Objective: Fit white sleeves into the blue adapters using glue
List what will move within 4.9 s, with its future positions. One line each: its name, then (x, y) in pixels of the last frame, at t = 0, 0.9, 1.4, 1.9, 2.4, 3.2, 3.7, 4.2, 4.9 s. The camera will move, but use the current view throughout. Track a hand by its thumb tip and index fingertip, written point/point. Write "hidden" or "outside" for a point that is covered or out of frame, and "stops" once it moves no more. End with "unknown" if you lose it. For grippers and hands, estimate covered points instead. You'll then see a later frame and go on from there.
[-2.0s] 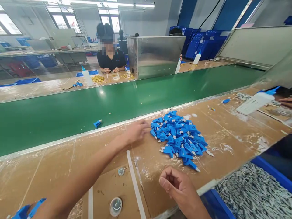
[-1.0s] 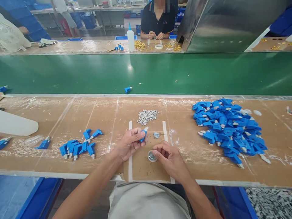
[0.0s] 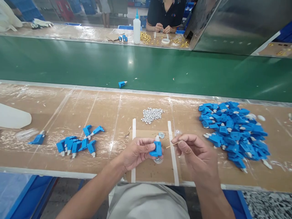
blue adapter with white tip: (156, 148) (158, 151) (146, 138) (138, 134) (141, 136) (152, 142) (154, 144) (154, 146) (160, 151)
thin wooden glue stick: (172, 145) (163, 145) (159, 154) hidden hidden hidden hidden (165, 133) (165, 133)
small white sleeve: hidden hidden hidden hidden hidden (162, 133) (166, 137) (169, 139) (164, 143)
left hand: (157, 145)/(160, 147) (156, 147)/(162, 147) (143, 136)/(148, 135) (133, 129)/(136, 129) (133, 131)/(136, 131) (149, 137)/(154, 134) (152, 139)/(155, 140) (152, 142)/(156, 142) (161, 145)/(166, 142)
right hand: (180, 142)/(177, 142) (169, 148)/(166, 148) (165, 152)/(162, 153) (153, 124)/(151, 126) (148, 125)/(147, 129) (161, 134)/(160, 131) (168, 138)/(165, 136) (170, 139)/(169, 140) (166, 142)/(165, 146)

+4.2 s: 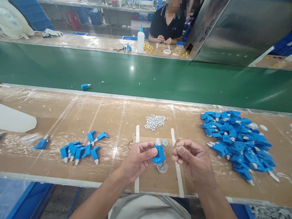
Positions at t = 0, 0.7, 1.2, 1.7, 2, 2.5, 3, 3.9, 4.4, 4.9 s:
blue adapter with white tip: (159, 153) (164, 159) (166, 160) (166, 147) (166, 141) (166, 129) (151, 114) (128, 92) stops
blue adapter with white tip: hidden hidden hidden hidden hidden hidden hidden hidden (218, 156) (175, 178)
small white sleeve: (177, 148) (171, 151) hidden hidden hidden hidden hidden hidden hidden hidden
left hand: (159, 150)/(162, 150) (168, 153)/(172, 150) (172, 158)/(170, 152) (203, 207)/(190, 172) unknown
right hand: (177, 148)/(176, 149) (173, 151)/(171, 154) (175, 155)/(178, 160) unknown

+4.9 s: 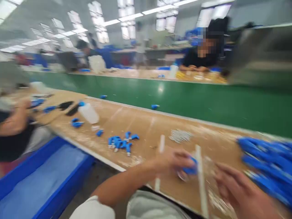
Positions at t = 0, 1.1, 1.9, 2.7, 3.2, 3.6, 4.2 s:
blue adapter with white tip: (191, 166) (176, 141) (185, 149) (183, 148) (174, 142) (170, 137) (173, 132)
thin wooden glue stick: hidden (185, 170) (199, 155) (192, 157) (192, 166) (194, 154) (194, 154)
left hand: (196, 166)/(191, 164) (180, 138)/(178, 141) (184, 151)/(186, 159) (184, 151)/(186, 159) (174, 143)/(175, 148) (170, 139)/(172, 140) (173, 135)/(173, 139)
right hand: (216, 175)/(213, 169) (187, 168)/(182, 169) (209, 153)/(206, 154) (198, 157)/(195, 154) (198, 161)/(194, 162) (199, 143)/(198, 144) (193, 133)/(193, 135)

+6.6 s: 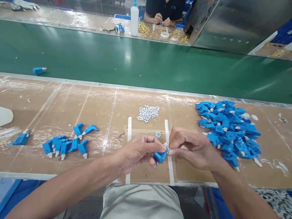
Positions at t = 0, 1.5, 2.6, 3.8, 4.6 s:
blue adapter with white tip: (161, 156) (128, 80) stops
blue adapter with white tip: hidden (182, 110) (151, 139) (154, 148) (139, 134)
thin wooden glue stick: (163, 134) (163, 134) (164, 153) (163, 144) (160, 133)
left hand: (170, 148)/(163, 155) (186, 107)/(181, 112) (151, 137)/(156, 139) (157, 145)/(160, 148) (140, 132)/(142, 133)
right hand: (168, 151)/(173, 154) (187, 153)/(184, 157) (172, 151)/(170, 153) (171, 146)/(169, 147) (163, 128)/(161, 128)

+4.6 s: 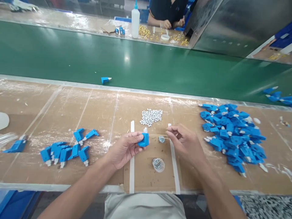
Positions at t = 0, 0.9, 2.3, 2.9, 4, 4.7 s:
blue adapter with white tip: (144, 139) (143, 138) (156, 149) (158, 151) (135, 81) (124, 80)
small white sleeve: hidden (167, 136) (167, 148) hidden hidden hidden
left hand: (145, 137)/(147, 138) (145, 136)/(145, 138) (162, 150)/(166, 151) (167, 152)/(169, 153) (159, 74)/(155, 73) (211, 96)/(207, 95)
right hand: (168, 133)/(166, 133) (170, 135)/(168, 137) (169, 149)/(167, 152) (169, 152)/(169, 156) (218, 157)/(209, 165) (227, 160)/(218, 167)

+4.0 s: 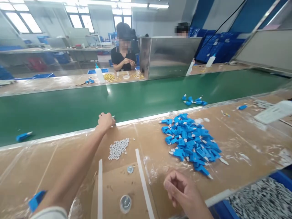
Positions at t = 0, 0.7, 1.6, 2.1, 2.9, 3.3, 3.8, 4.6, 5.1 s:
blue adapter with white tip: (111, 118) (101, 121) stops
blue adapter with white tip: hidden (157, 119) (114, 187) (113, 192) (114, 204) (112, 206) (110, 203) (104, 191) (102, 191)
thin wooden glue stick: hidden hidden (125, 211) (125, 208) (110, 200) (108, 202) (107, 204) (122, 176) (122, 176)
left hand: (118, 115)/(116, 113) (158, 120)/(157, 119) (114, 186)/(121, 179) (112, 189)/(121, 184) (114, 197)/(121, 203) (112, 200)/(121, 203) (109, 198)/(119, 198) (102, 186)/(111, 182) (100, 186)/(110, 183)
right hand: (165, 179)/(168, 189) (175, 179)/(177, 189) (129, 200)/(130, 203) (131, 203)/(130, 209) (127, 191)/(123, 194) (124, 194)/(120, 197) (128, 193)/(123, 197) (135, 143)/(136, 144) (128, 147)/(133, 150)

